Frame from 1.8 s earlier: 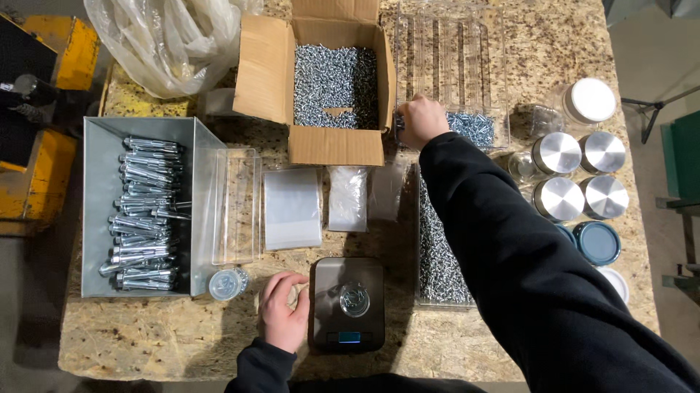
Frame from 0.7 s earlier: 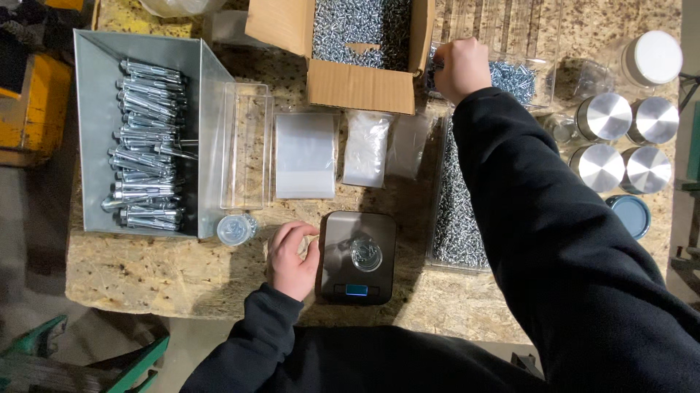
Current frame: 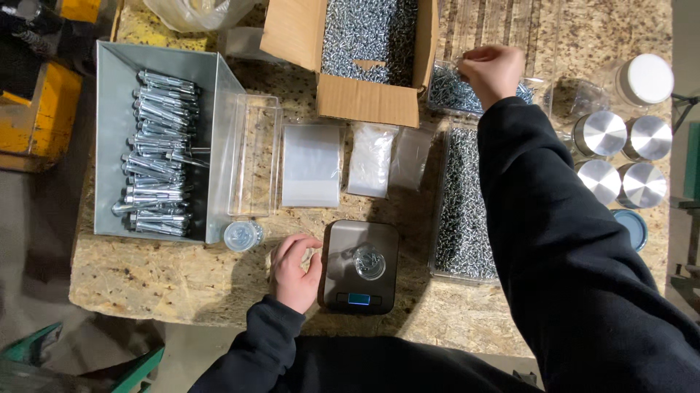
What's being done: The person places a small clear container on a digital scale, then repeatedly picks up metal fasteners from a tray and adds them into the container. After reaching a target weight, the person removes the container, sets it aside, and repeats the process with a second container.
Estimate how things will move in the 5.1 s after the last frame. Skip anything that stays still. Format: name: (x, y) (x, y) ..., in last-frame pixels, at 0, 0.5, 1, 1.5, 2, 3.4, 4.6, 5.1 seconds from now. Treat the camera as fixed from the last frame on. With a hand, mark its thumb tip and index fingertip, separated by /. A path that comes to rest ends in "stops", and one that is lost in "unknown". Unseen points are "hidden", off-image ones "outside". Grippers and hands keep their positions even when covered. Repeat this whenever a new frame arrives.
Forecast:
pinch of small metal screws: (459, 66) (478, 71) (409, 203) (368, 261) (369, 264) hidden hidden hidden
left hand: (313, 255)/(320, 248) (316, 251)/(321, 245) (320, 247)/(322, 242) (320, 256)/(323, 252) (324, 265)/(327, 261) (308, 258)/(315, 252) stops
right hand: (462, 64)/(461, 61) (475, 66)/(485, 66) (409, 204)/(413, 195) (374, 270)/(368, 273) (384, 279)/(371, 281) (435, 100)/(464, 65) (463, 96)/(452, 92) (459, 95)/(448, 94)

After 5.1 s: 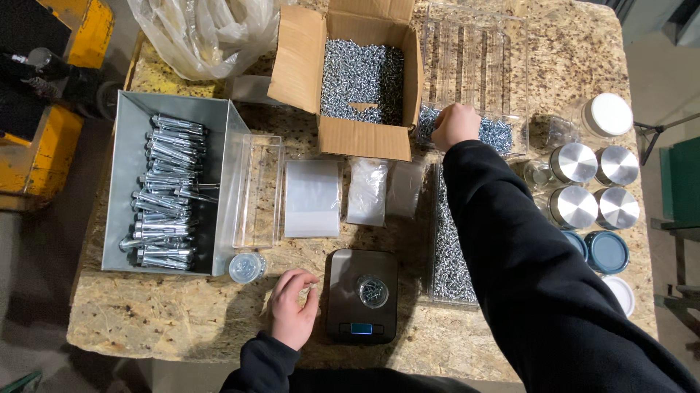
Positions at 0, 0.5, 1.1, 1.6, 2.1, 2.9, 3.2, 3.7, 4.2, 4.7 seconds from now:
pinch of small metal screws: hidden (453, 119) (468, 114) (386, 270) (366, 293) (363, 290) hidden hidden hidden hidden
left hand: (310, 289)/(317, 284) (309, 290)/(315, 284) (312, 289)/(318, 285) (321, 289)/(324, 283) (324, 299)/(328, 295) (338, 301)/(342, 290) (333, 300)/(339, 291) (330, 295)/(337, 287) (322, 287)/(330, 278) (322, 284)/(328, 275)
right hand: (445, 131)/(435, 130) (447, 111)/(457, 110) (467, 102)/(478, 104) (383, 268)/(389, 262) (373, 300)/(368, 303) (370, 302)/(365, 296) (374, 299)/(371, 298) (453, 155)/(448, 143) (439, 132)/(441, 121) (451, 126)/(440, 125)

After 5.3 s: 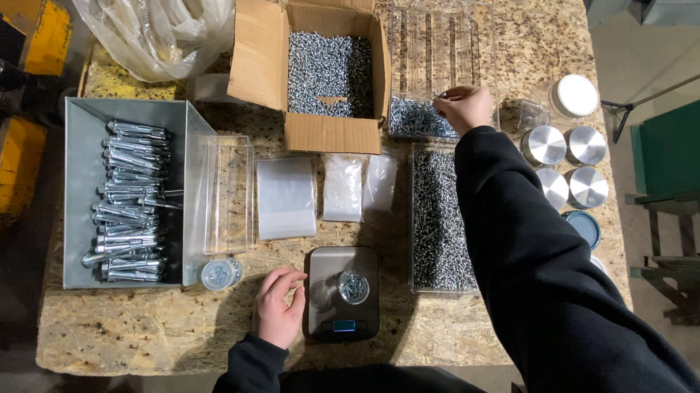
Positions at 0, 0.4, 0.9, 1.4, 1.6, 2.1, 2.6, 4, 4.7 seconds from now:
pinch of small metal screws: (440, 100) (444, 105) (437, 134) (360, 284) (354, 285) (355, 285) (352, 288) hidden hidden
left hand: (297, 287)/(306, 278) (296, 294)/(304, 284) (301, 296)/(304, 287) (305, 302)/(311, 293) (305, 307)/(309, 298) (304, 313)/(307, 304) (326, 314)/(319, 310) (312, 296)/(317, 290) (298, 301)/(303, 296)
right hand: (433, 102)/(440, 100) (437, 107)/(443, 104) (428, 134)/(439, 128) (360, 290)/(357, 280) (357, 291)/(352, 289) (362, 289)/(362, 289) (351, 299)/(352, 289) (416, 120)/(428, 106) (436, 119)/(430, 124)

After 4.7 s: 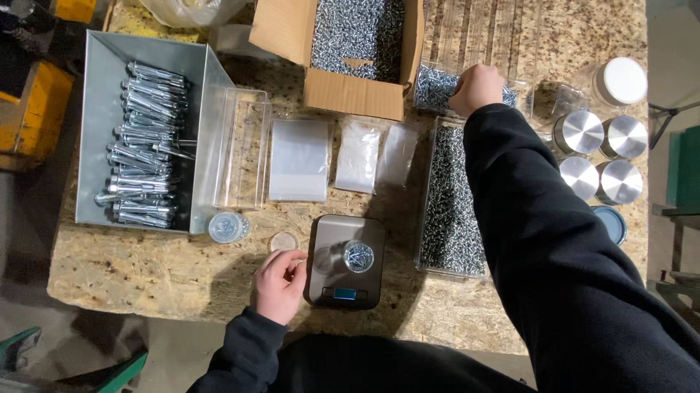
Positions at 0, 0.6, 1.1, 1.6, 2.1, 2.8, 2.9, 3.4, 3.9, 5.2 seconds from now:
pinch of small metal screws: hidden (477, 78) (487, 93) (400, 219) (358, 255) (358, 263) (359, 263) hidden hidden hidden
left hand: (299, 264)/(305, 260) (299, 260)/(304, 255) (302, 263)/(309, 259) (301, 265)/(303, 264) (299, 276)/(303, 276) (303, 275)/(308, 274) (304, 272)/(308, 271) (307, 271)/(310, 269) (307, 275)/(310, 273) (358, 278)/(336, 240)
right hand: (462, 96)/(454, 101) (476, 76)/(489, 74) (487, 84)/(501, 89) (394, 219)/(398, 216) (362, 264)/(363, 264) (365, 269)/(364, 268) (366, 272)/(363, 269) (377, 270)/(375, 263) (408, 243)/(402, 229) (471, 85)/(467, 92)

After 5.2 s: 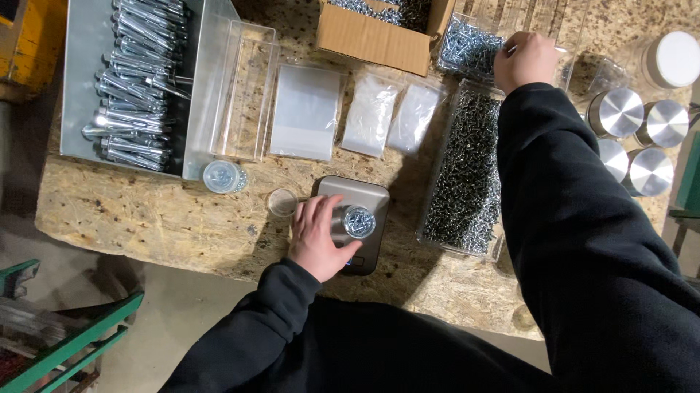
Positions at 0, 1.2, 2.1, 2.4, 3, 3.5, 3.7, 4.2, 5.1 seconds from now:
small clear glass jar: (358, 222) (358, 222) (358, 222) (358, 222) (358, 222) (361, 221) (361, 223) (357, 237) (370, 269)
small translucent plastic lid: (281, 202) (281, 202) (281, 202) (281, 202) (281, 202) (293, 203) (289, 201) (280, 200) (369, 275)
left hand: (358, 243)/(339, 201) (310, 231)/(304, 200) (296, 231)/(295, 205) (297, 232)/(296, 205) (293, 234)/(291, 206) (301, 218)/(296, 188) (298, 213)/(293, 188) (294, 208)/(280, 182) (355, 280)/(379, 250)
right hand: (507, 47)/(501, 54) (365, 225)/(362, 219) (395, 259)/(395, 244) (396, 261)/(395, 247) (392, 254)/(391, 238) (347, 240)/(375, 203) (346, 233)/(369, 205) (336, 244)/(362, 214) (345, 266)/(361, 220)

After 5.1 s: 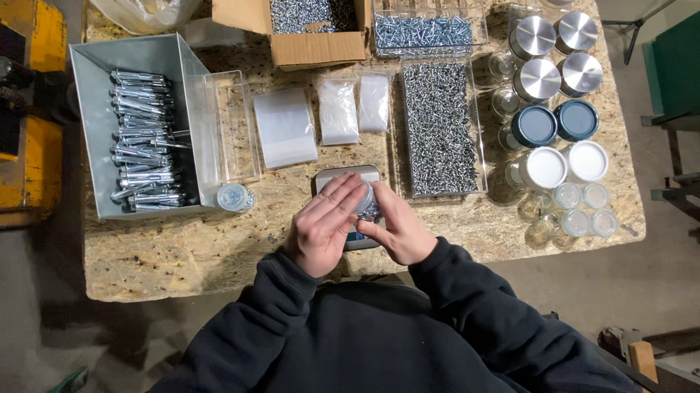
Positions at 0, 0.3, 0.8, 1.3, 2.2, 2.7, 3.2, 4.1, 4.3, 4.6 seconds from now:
small clear glass jar: (366, 205) (373, 207) (321, 211) (268, 192) (262, 194) stops
small translucent plastic lid: (362, 198) (368, 198) (319, 207) (265, 190) stops
small clear glass jar: (569, 223) (569, 223) (569, 223) (569, 223) (562, 226) (560, 237) (372, 209) (352, 198) (349, 198) (348, 195)
small translucent plastic lid: (575, 223) (575, 223) (575, 223) (575, 223) (567, 224) (564, 234) (366, 204) (295, 216) (302, 219) (303, 212)
left hand: (357, 216)/(369, 188) (363, 219)/(378, 186) (307, 223)/(299, 194) (255, 252)/(255, 244) (373, 206)/(382, 204) (384, 208)/(393, 201) (365, 202)/(364, 179) (309, 220)/(291, 202) (315, 227)/(297, 217) (309, 225)/(299, 205)
right hand: (351, 222)/(351, 183) (364, 227)/(363, 206) (314, 230)/(314, 196) (264, 209)/(269, 179) (557, 226)/(596, 237) (538, 227)/(571, 238) (362, 228)/(373, 195) (346, 215)/(354, 183) (345, 215)/(350, 183) (344, 214)/(348, 182)

